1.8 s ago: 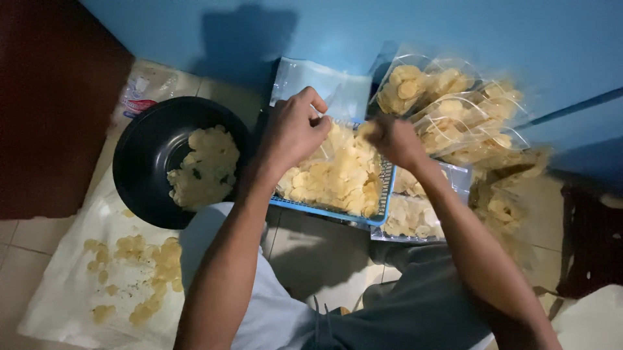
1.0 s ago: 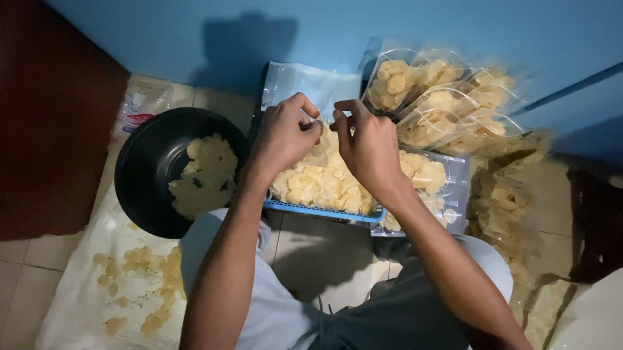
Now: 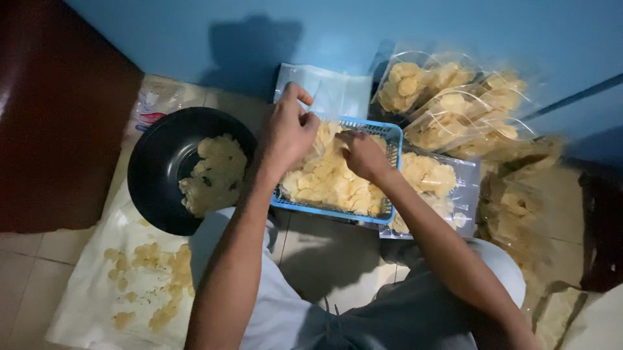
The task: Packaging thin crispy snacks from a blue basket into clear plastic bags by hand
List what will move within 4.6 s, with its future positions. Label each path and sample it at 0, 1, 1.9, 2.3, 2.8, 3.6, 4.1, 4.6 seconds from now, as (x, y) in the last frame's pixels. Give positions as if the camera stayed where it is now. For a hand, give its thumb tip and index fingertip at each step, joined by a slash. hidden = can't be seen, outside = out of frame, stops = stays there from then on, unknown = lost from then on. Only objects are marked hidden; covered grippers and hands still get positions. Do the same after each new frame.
round yellow chip: hidden hidden (351, 96) (338, 115) hidden hidden hidden hidden
left hand: (309, 116)/(306, 103) (309, 119)/(308, 109) (314, 127)/(309, 112) (319, 133)/(316, 119) (323, 134)/(319, 119) (299, 105)/(299, 92) (317, 125)/(318, 115) (314, 127)/(315, 118)
right hand: (339, 147)/(335, 138) (346, 140)/(346, 130) (358, 96)/(363, 91) (345, 120)/(350, 108) (335, 119)/(347, 111) (386, 125)/(392, 124) (373, 152)/(376, 154) (372, 144)/(376, 139)

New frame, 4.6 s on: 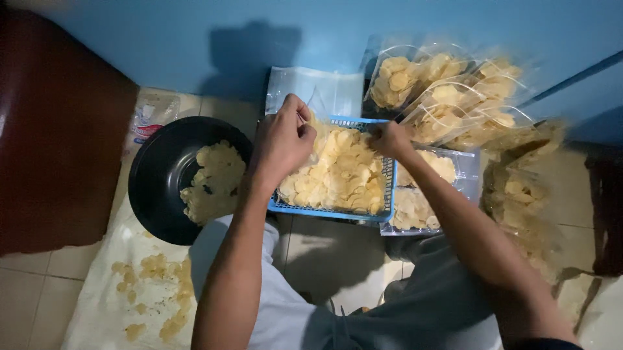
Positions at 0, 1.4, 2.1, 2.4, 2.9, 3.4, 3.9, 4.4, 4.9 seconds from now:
right hand: (369, 142)/(374, 136) (365, 152)/(369, 146) (330, 131)/(343, 131) (328, 125)/(329, 134) (354, 137)/(371, 139) (344, 142)/(347, 140) (372, 131)/(377, 127) (363, 159)/(355, 147) (365, 135)/(366, 127)

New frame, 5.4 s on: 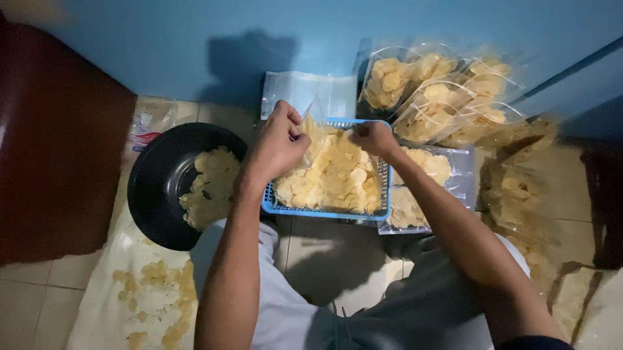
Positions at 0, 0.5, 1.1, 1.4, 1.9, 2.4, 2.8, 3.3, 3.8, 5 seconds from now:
round yellow chip: hidden hidden hidden hidden (349, 120) (330, 127) hidden hidden hidden hidden
left hand: (301, 137)/(297, 126) (303, 139)/(299, 127) (301, 138)/(298, 127) (302, 139)/(298, 127) (303, 135)/(304, 139) (301, 133)/(297, 141) (309, 138)/(303, 148) (301, 130)/(296, 143) (306, 126)/(304, 136) (286, 108)/(287, 128)
right hand: (351, 137)/(358, 137) (360, 163)/(359, 148) (370, 151)/(367, 145) (354, 161)/(355, 148) (349, 119)/(355, 112) (333, 127)/(339, 112) (320, 121)/(322, 118) (345, 106)/(338, 101) (358, 171)/(361, 151) (340, 171)/(332, 144)

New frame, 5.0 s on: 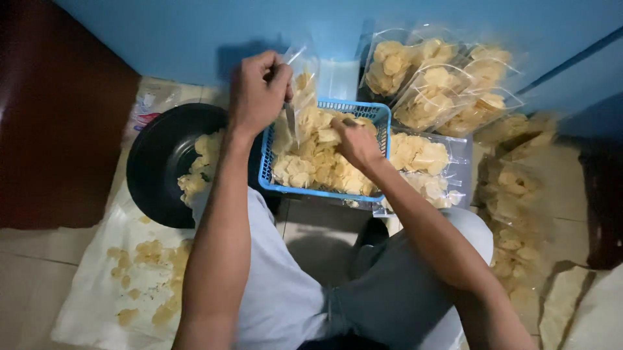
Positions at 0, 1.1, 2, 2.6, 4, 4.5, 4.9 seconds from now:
clear plastic bag of chips: (295, 102) (304, 111) (309, 117) (302, 115) (315, 123) (311, 121) (309, 127)
round yellow chip: hidden hidden hidden hidden (360, 137) (330, 91) (318, 107)
left hand: (285, 68)/(285, 88) (301, 92)/(298, 107) (301, 103)/(298, 115) (296, 99)/(291, 113) (311, 107)/(308, 120) (307, 107)/(308, 123) (305, 111)/(294, 127)
right hand: (338, 150)/(331, 122) (372, 158)/(374, 147) (367, 148)/(366, 141) (371, 161)/(364, 149) (362, 133)/(355, 126) (328, 89)/(328, 69) (320, 109)/(325, 99)

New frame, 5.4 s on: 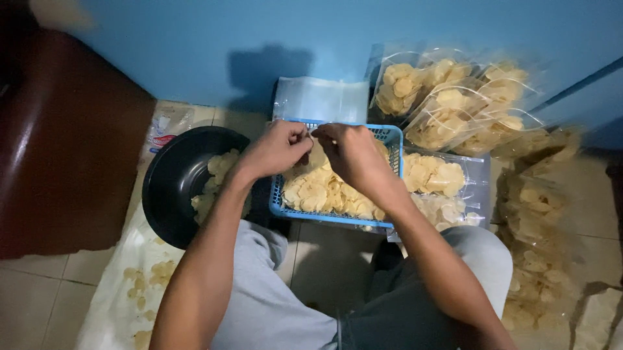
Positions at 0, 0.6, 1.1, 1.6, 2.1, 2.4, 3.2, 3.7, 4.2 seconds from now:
round yellow chip: hidden hidden hidden hidden hidden (379, 151) (320, 142) hidden hidden
left hand: (312, 140)/(299, 152) (299, 132)/(295, 145) (299, 132)/(289, 151) (306, 133)/(299, 147) (307, 137)/(301, 148) (313, 141)/(308, 153) (316, 151)/(308, 158) stops
right hand: (323, 142)/(318, 141) (364, 183)/(358, 175) (376, 155)/(377, 148) (387, 155)/(388, 154) (373, 179)/(373, 174) (380, 149)/(385, 143) (330, 153)/(320, 156) (332, 145)/(325, 143) (369, 153)/(366, 151)

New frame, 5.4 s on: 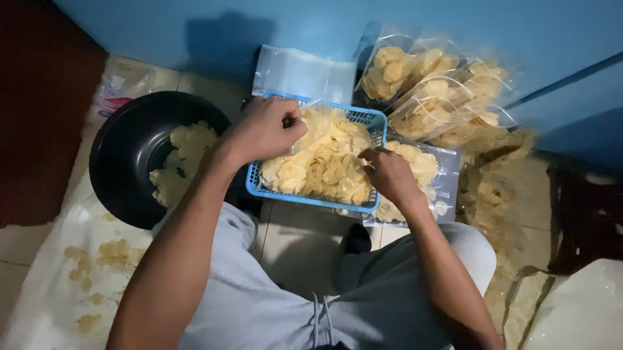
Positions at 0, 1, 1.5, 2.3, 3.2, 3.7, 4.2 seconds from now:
right hand: (366, 168)/(363, 160) (367, 159)/(367, 148) (364, 160)/(364, 152) (361, 168)/(358, 157) (355, 179)/(351, 170) (367, 159)/(365, 157) (355, 169)/(353, 160)

